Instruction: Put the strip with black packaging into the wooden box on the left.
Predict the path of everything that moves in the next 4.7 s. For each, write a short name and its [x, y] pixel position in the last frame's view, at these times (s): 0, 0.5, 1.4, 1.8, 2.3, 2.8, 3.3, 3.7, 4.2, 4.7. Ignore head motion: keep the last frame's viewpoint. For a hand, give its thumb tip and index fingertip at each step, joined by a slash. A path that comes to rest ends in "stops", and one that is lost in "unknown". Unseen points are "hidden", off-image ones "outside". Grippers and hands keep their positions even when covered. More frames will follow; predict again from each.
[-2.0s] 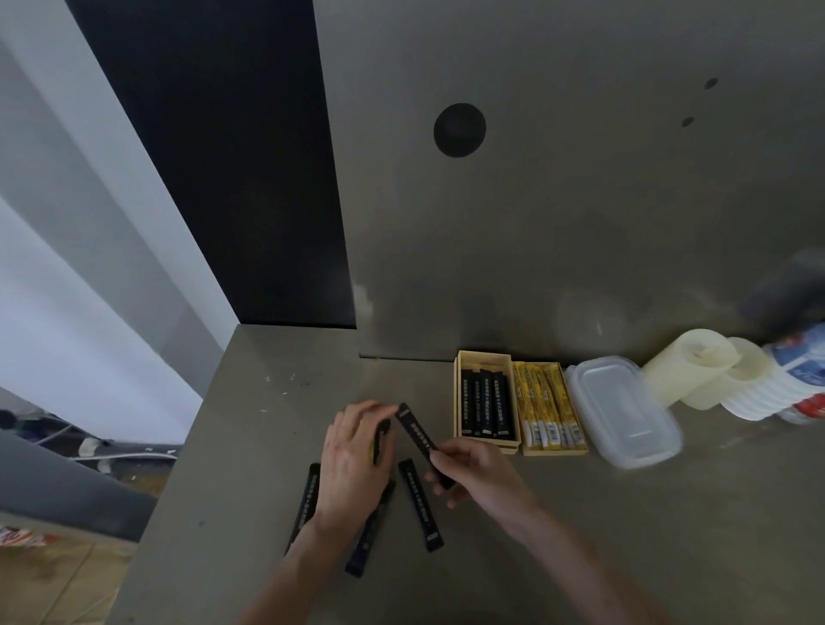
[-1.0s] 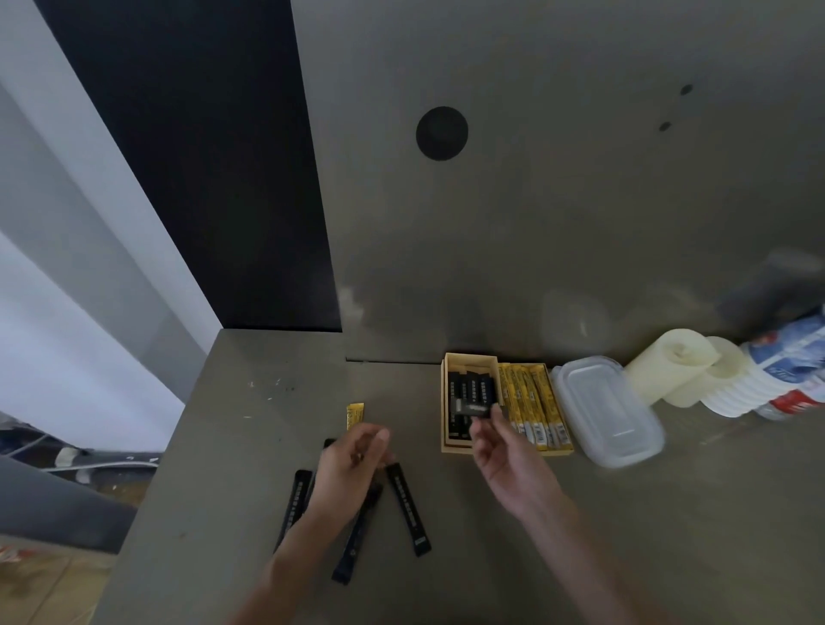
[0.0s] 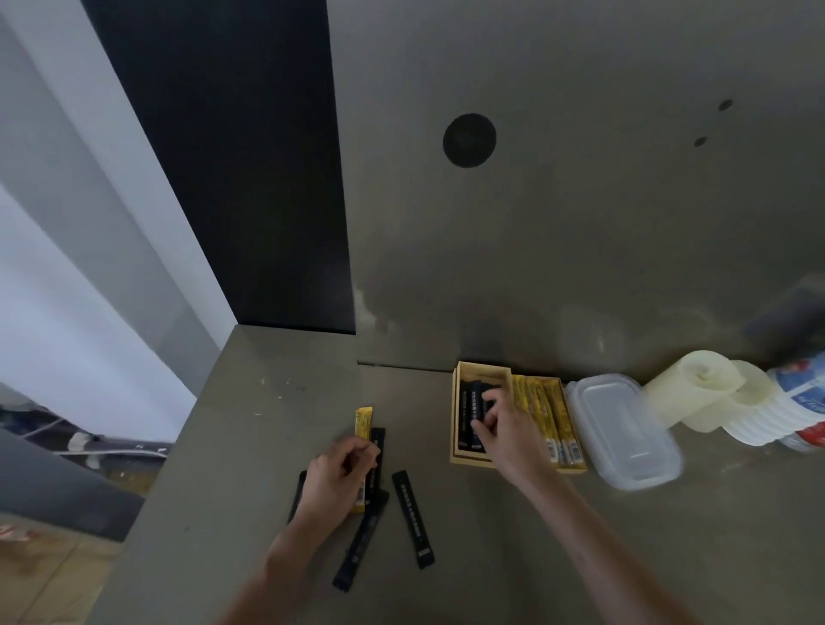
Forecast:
yellow stick packet: [362, 445] [362, 445] [359, 456] [359, 441] [424, 443] [458, 437] [570, 427] [565, 420] stops
left hand: [372, 453]/[380, 456] [322, 429]/[335, 431] [370, 454]/[358, 441] [361, 438]/[358, 438] [420, 438]/[413, 447] [419, 432]/[426, 446] [379, 443]/[389, 459] [378, 444]/[389, 460] [385, 447]/[393, 459] [428, 505]/[417, 471]
right hand: [475, 420]/[483, 393] [490, 419]/[481, 414] [484, 424]/[482, 431] [512, 426]/[501, 429] [434, 473]/[431, 477] [451, 481]/[451, 480] [566, 445]/[568, 454] [556, 443]/[560, 439] [558, 448]/[559, 439] [559, 452]/[560, 438]

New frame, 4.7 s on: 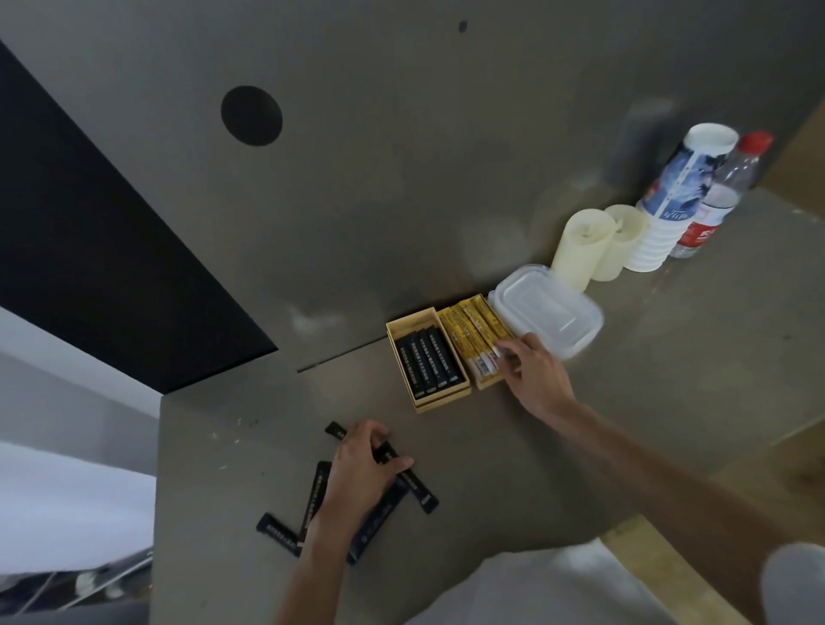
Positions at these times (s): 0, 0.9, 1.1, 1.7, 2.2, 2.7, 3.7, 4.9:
black stick packet: [407, 478] [422, 426] [449, 396] [420, 351] [413, 366] [407, 367] hidden hidden
black stick packet: [348, 441] [348, 441] [348, 441] [348, 441] [348, 441] [343, 457] [378, 430] [374, 421]
left hand: [411, 459]/[389, 437] [366, 415]/[367, 415] [350, 434]/[335, 427] [356, 448]/[330, 430] [358, 447]/[329, 428] [343, 446]/[330, 430] [382, 447]/[387, 449] [355, 433]/[370, 451]
right hand: [501, 357]/[498, 345] [421, 425]/[420, 430] [446, 398]/[447, 397] [419, 349]/[423, 349] [410, 362]/[415, 360] [398, 459]/[390, 447] [418, 413]/[418, 415] [403, 441]/[405, 436]

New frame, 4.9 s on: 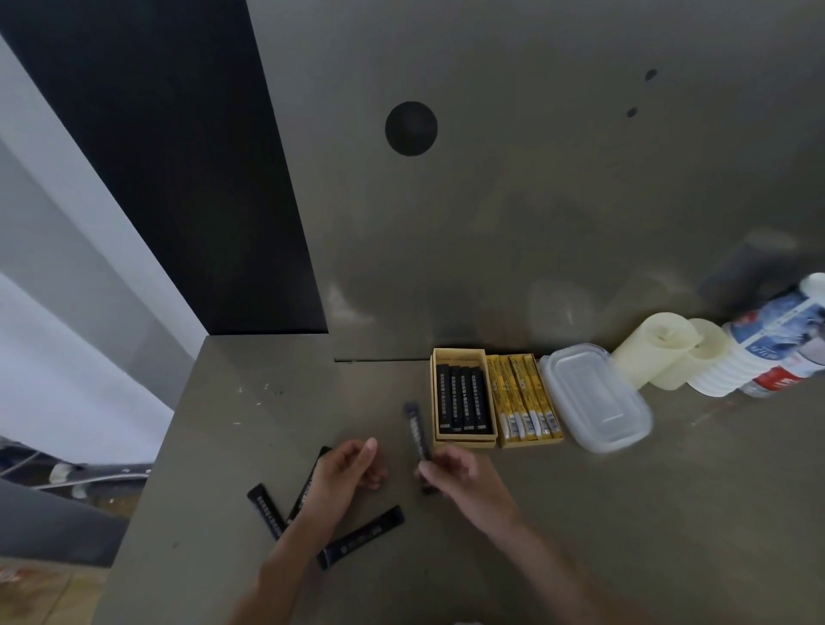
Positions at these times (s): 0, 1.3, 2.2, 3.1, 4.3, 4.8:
black stick packet: [419, 446] [469, 398] hidden hidden hidden hidden
black stick packet: [307, 486] hidden [371, 433] [481, 393] [480, 398] hidden
black stick packet: [361, 537] [361, 537] [361, 537] [361, 537] [361, 537] [368, 520]
left hand: [373, 443]/[379, 466] [338, 436]/[353, 448] [381, 440]/[374, 450] [349, 440]/[364, 465] [349, 448]/[362, 466] [382, 530]/[371, 514]
right hand: [419, 470]/[421, 466] [464, 413]/[467, 414] [444, 423]/[447, 421] [499, 406]/[479, 406] [472, 390]/[474, 376] [476, 431]/[470, 420]

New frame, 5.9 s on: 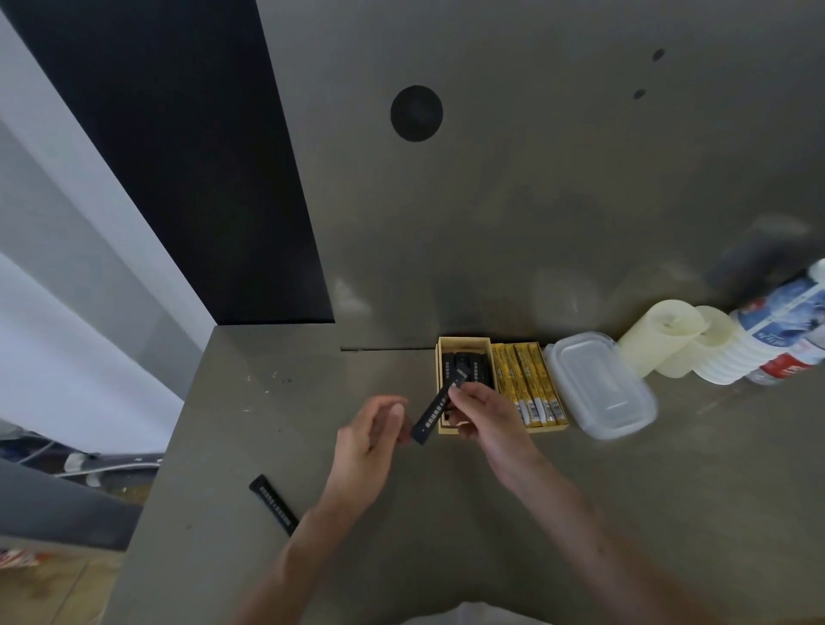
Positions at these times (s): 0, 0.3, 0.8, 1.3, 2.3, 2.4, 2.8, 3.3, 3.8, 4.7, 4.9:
black stick packet: [438, 407] [438, 400] [425, 423] [478, 387] [470, 385] [470, 385] hidden hidden hidden hidden hidden
black stick packet: [277, 508] [277, 508] [277, 508] [277, 508] [283, 513] [286, 511] [361, 474] [416, 411] [420, 402] [411, 409] [412, 411]
left hand: [400, 411]/[405, 405] [415, 425]/[418, 414] [397, 403]/[404, 388] [347, 428]/[358, 424] [291, 484]/[254, 484] [291, 479]/[268, 478] [350, 449]/[346, 447] [383, 390]/[390, 397] [377, 389]/[384, 398] [404, 399]/[403, 412] [407, 400]/[404, 414]
right hand: [449, 393]/[443, 399] [450, 398]/[447, 401] [432, 429]/[427, 427] [476, 387]/[483, 378] [473, 393]/[478, 386] [473, 392]/[478, 385] [454, 404]/[453, 403] [440, 424]/[422, 418] [471, 399]/[431, 410] [442, 426]/[424, 424] [437, 425]/[423, 436]

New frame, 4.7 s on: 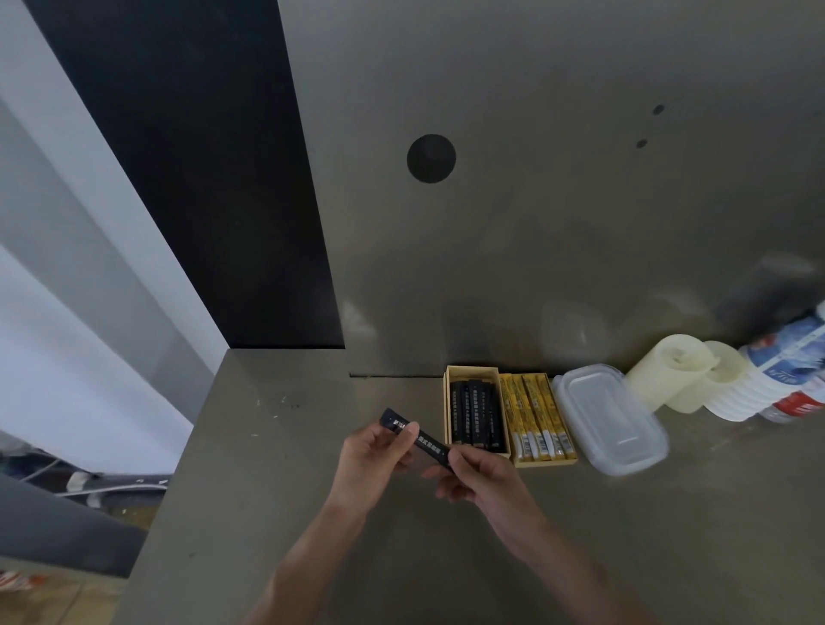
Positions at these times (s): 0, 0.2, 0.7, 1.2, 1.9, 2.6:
black stick packet: [420, 441] [421, 443] [486, 420] [507, 418] [486, 411] [494, 414]
left hand: [413, 429]/[411, 442] [415, 430]/[412, 445] [384, 440]/[396, 464] [374, 462]/[386, 482] stops
right hand: [450, 458]/[432, 455] [445, 457]/[430, 467] [484, 434]/[475, 434] [506, 433]/[499, 438] [487, 413]/[488, 425] [487, 422]/[488, 408]

